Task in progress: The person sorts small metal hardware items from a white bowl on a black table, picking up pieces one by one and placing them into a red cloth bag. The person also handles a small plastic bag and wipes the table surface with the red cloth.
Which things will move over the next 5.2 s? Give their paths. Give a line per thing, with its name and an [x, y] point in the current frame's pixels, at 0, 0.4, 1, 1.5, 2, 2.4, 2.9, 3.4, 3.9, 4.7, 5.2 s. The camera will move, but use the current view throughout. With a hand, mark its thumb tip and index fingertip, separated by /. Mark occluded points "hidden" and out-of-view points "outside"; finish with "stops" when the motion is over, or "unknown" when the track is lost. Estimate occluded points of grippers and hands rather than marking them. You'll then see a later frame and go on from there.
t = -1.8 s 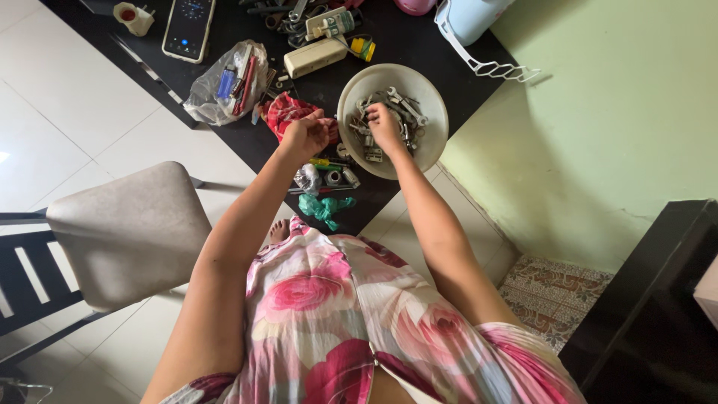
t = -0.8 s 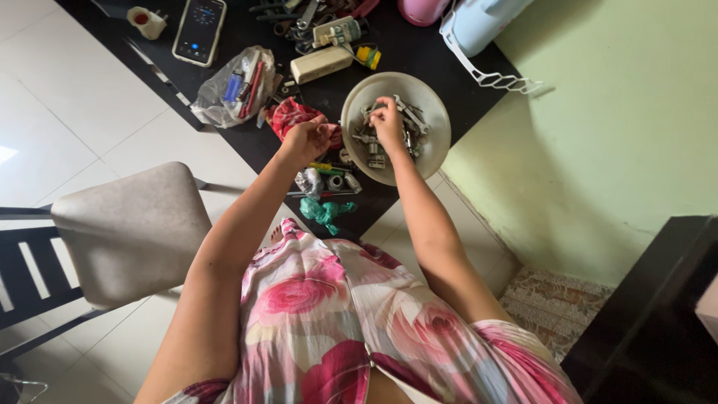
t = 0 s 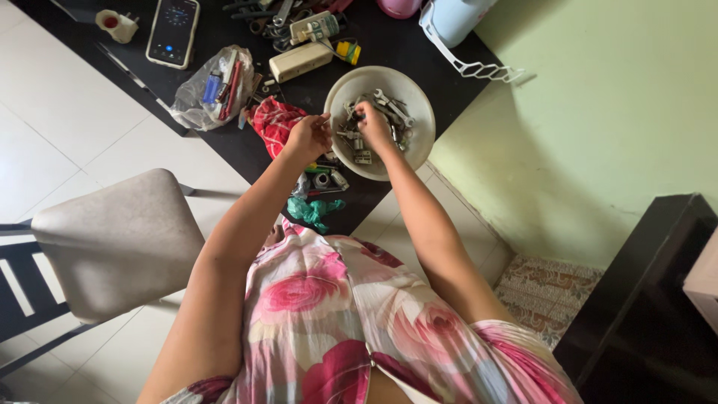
left hand: [317, 116]/[328, 116] [311, 117]/[322, 118] [321, 119]/[331, 120] [314, 119]/[323, 120] [316, 119]/[326, 120] [330, 117]/[331, 123] [331, 116]/[339, 117] [349, 116]/[356, 119] [348, 120]/[356, 122] [334, 122]/[342, 122] [334, 126]/[341, 128]
right hand: [359, 125]/[356, 110] [368, 126]/[362, 114] [343, 116]/[343, 105] [342, 135]/[336, 130] [341, 143]/[338, 134] [354, 148]/[349, 136] [362, 146]/[352, 128] [381, 151]/[376, 145] [369, 154]/[367, 154] [360, 170]/[363, 162] [347, 136]/[348, 138]

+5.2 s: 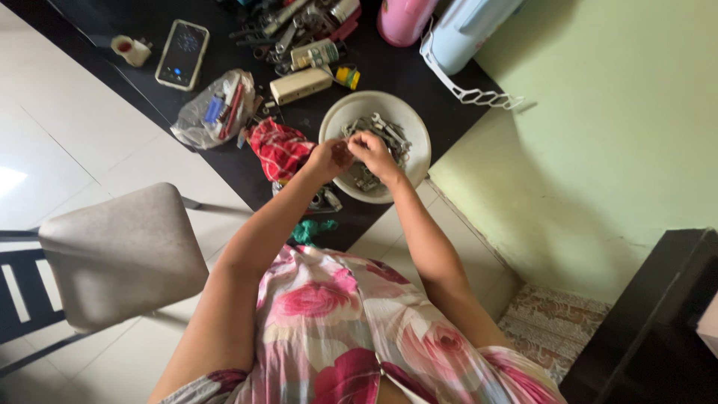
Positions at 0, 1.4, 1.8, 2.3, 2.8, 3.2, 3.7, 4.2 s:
left hand: [340, 136]/[346, 139] [336, 135]/[345, 134] [339, 133]/[348, 136] [302, 99]/[309, 103] [270, 34]/[272, 40] [263, 16]/[266, 20] [267, 1]/[270, 4] [267, 3]/[271, 5]
right hand: [351, 146]/[352, 148] [402, 152]/[400, 142] [353, 137]/[358, 124] [322, 86]/[324, 80] outside outside outside outside

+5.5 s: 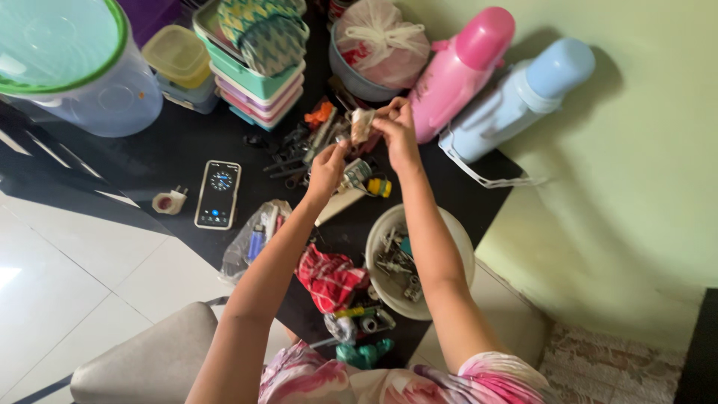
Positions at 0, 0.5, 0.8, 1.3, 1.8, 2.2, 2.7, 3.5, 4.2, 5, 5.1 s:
small clear plastic bag: [361, 126] [389, 209] [396, 220] [406, 237] [377, 239] [391, 242] [384, 239] [386, 250] [372, 256] [379, 268] [381, 270]
left hand: [342, 145]/[350, 149] [389, 217]/[384, 216] [396, 231]/[384, 231] [396, 242]/[393, 235] [367, 240]/[370, 252] [375, 236]/[374, 257] [374, 240]/[373, 251] [372, 250]/[370, 256] [373, 257]/[359, 255] [365, 248]/[370, 250] [370, 246]/[378, 249]
right hand: [379, 121]/[390, 106] [399, 221]/[404, 214] [402, 224]/[411, 218] [426, 238]/[429, 234] [460, 243]/[460, 238] [400, 261]/[396, 253] [412, 252]/[405, 245] [405, 251]/[413, 240] [387, 257]/[379, 255] [396, 259]/[393, 266] [395, 260]/[392, 268]

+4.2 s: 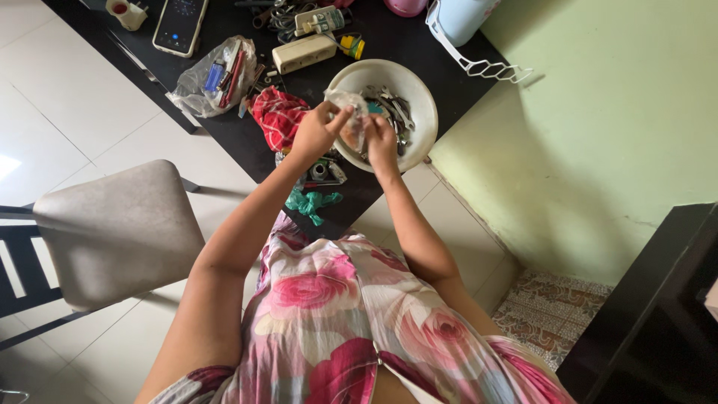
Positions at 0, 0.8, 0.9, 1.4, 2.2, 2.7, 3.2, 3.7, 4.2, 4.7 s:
small clear plastic bag: [350, 117] [356, 127] [357, 130] [360, 133] [380, 96] [347, 76] [347, 81] [346, 85] stops
teal padlock: [375, 109] [375, 109] [375, 109] [375, 109] [375, 109] [375, 109] [374, 112] [353, 145] stops
left hand: [350, 113]/[336, 118] [341, 97]/[347, 103] [348, 101]/[356, 107] [357, 104]/[361, 99] [353, 101]/[374, 109] [324, 89]/[339, 88] [322, 93]/[338, 93] [321, 95]/[337, 94] stops
right hand: [365, 117]/[357, 121] [373, 118]/[370, 129] [372, 118]/[369, 129] [376, 118]/[368, 125] [413, 87]/[404, 90] [402, 112]/[402, 108] [390, 126]/[378, 110] [384, 121]/[371, 110] [380, 137]/[373, 143] [359, 126]/[363, 119]

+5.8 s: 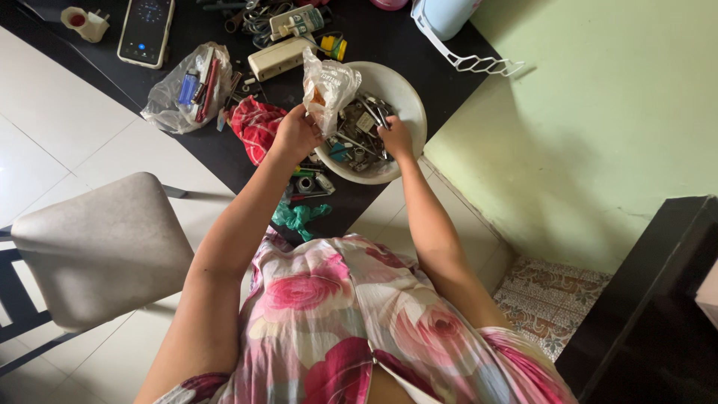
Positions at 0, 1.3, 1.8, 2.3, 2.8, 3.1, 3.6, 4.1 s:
small clear plastic bag: [329, 90] [340, 94] [337, 93] [331, 93] [331, 93] [336, 94] [340, 92] [343, 95]
right hand: [379, 126]/[384, 120] [377, 135]/[375, 116] [390, 134]/[379, 122] [375, 134]/[376, 130] [382, 147]/[388, 136] [388, 119]/[388, 115] [411, 86]/[417, 74] [409, 82]/[421, 67]

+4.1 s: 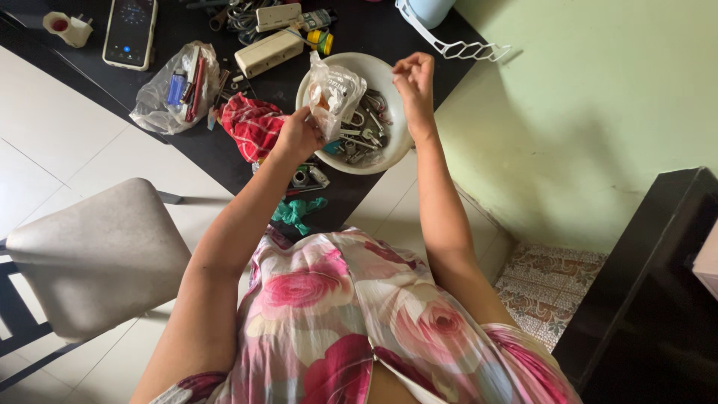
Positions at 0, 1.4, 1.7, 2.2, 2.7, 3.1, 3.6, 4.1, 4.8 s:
small clear plastic bag: [333, 94] [350, 78] [351, 81] [361, 95] [352, 84] [343, 81] [376, 105] [357, 115] [348, 109]
left hand: [308, 106]/[323, 104] [326, 101]/[326, 93] [330, 102]/[331, 92] [339, 104]/[340, 91] [329, 100]/[330, 93] [319, 90]/[321, 88] [348, 101]/[354, 109] [344, 111]/[355, 112] [334, 112]/[334, 104]
right hand: [397, 77]/[409, 61] [365, 87]/[360, 78] [388, 84]/[387, 69] [362, 101]/[357, 93] [352, 94]/[348, 87] [379, 68]/[373, 69] [368, 102]/[369, 90] [392, 106]/[376, 102] [361, 114]/[360, 102]

